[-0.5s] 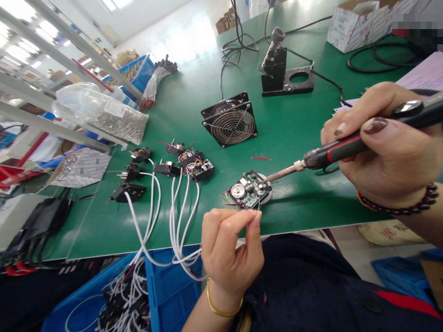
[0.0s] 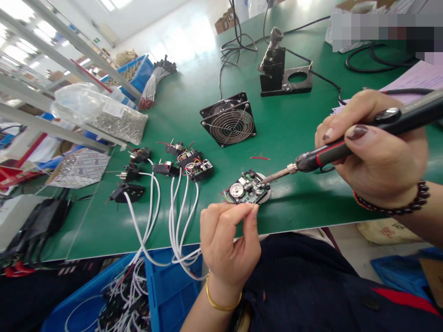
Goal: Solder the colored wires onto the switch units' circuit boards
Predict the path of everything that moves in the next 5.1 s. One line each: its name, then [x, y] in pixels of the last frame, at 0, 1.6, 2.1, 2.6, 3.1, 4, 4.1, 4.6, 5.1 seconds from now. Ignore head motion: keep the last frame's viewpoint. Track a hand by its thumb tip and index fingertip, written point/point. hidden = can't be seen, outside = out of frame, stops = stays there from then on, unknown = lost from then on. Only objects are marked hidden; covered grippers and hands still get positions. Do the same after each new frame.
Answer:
black and red soldering iron: [353, 144] [354, 142] hidden [411, 11] [365, 133] [351, 142] [350, 142] [354, 141] [355, 149]
right hand: [326, 132]/[331, 144] [339, 124]/[336, 139] outside outside/[334, 43] [345, 116]/[338, 137] [329, 127]/[329, 146] [331, 124]/[329, 146] [339, 123]/[335, 140] [345, 133]/[336, 150]

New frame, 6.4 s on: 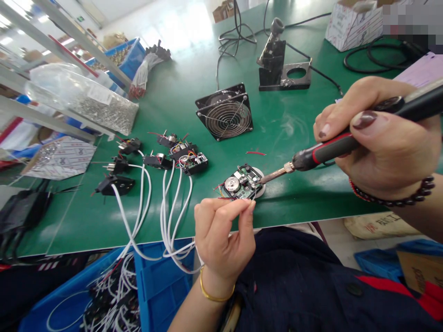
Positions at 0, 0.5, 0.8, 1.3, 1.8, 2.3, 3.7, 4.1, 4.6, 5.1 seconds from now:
black and red soldering iron: [351, 141] [288, 169] [269, 177] [264, 176] [264, 176] [263, 177] [308, 184] [306, 184] [305, 185] [282, 176]
left hand: [245, 201]/[250, 206] [233, 227]/[239, 235] [213, 201]/[213, 195] [231, 165]/[224, 180] [224, 173]/[225, 179] [215, 179]/[222, 184] [230, 193]/[229, 196] stops

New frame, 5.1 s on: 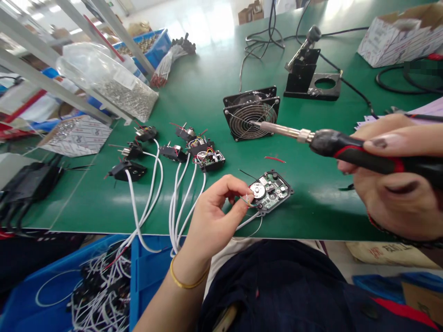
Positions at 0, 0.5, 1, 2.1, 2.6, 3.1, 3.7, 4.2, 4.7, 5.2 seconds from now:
black and red soldering iron: [320, 188] [298, 180] [297, 182] [295, 179] [299, 179] [384, 157] [364, 177] [357, 177] [410, 120] [384, 75]
left hand: [252, 196]/[251, 200] [250, 196]/[249, 199] [252, 194]/[248, 200] [264, 174]/[253, 181] [267, 183]/[249, 188] [262, 185]/[250, 188] [261, 186]/[249, 189] [260, 186]/[249, 188] [260, 184]/[249, 188] [263, 182]/[246, 189]

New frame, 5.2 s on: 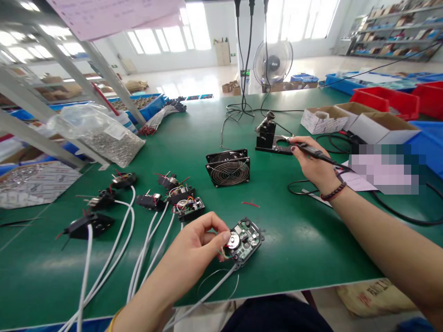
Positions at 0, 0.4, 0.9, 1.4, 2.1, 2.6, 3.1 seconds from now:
black and red soldering iron: [311, 151] [283, 203] [265, 227] stops
left hand: [240, 233]/[225, 241] [239, 236]/[227, 239] [222, 252]/[221, 247] [221, 247]/[225, 245] [234, 253]/[235, 251] [224, 250]/[228, 251] [224, 254]/[232, 255]
right hand: [293, 143]/[291, 143] [266, 227]/[261, 202] [252, 258]/[244, 232] [251, 259]/[243, 232] [253, 260]/[244, 233] [254, 260]/[246, 234] [255, 259]/[246, 237]

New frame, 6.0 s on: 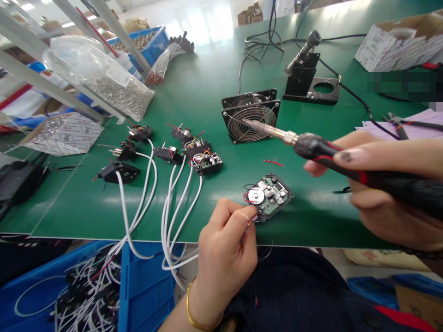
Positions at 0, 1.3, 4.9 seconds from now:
black and red soldering iron: hidden [295, 192] [382, 180]
left hand: [244, 216]/[259, 215] [237, 223]/[243, 226] [241, 214]/[258, 212]

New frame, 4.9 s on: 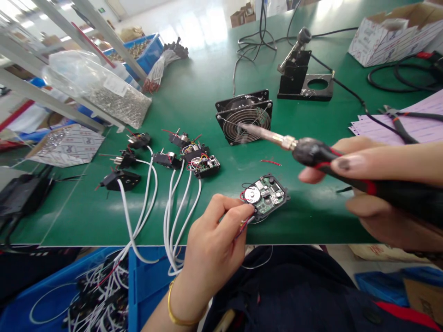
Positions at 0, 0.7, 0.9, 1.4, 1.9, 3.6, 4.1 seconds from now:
black and red soldering iron: [367, 177] [293, 193] [293, 194] [292, 192] [294, 191] [367, 242] [367, 243]
left hand: [239, 215]/[255, 213] [247, 224]/[250, 217] [244, 217]/[250, 218] [251, 218]/[255, 222] [237, 204]/[251, 207] [236, 212]/[254, 206] [239, 214]/[256, 206]
right hand: [333, 207]/[318, 183] [272, 213]/[263, 197] [273, 214]/[263, 197] [272, 215]/[264, 196] [274, 215]/[263, 194] [333, 245]/[345, 260] [332, 249]/[331, 258]

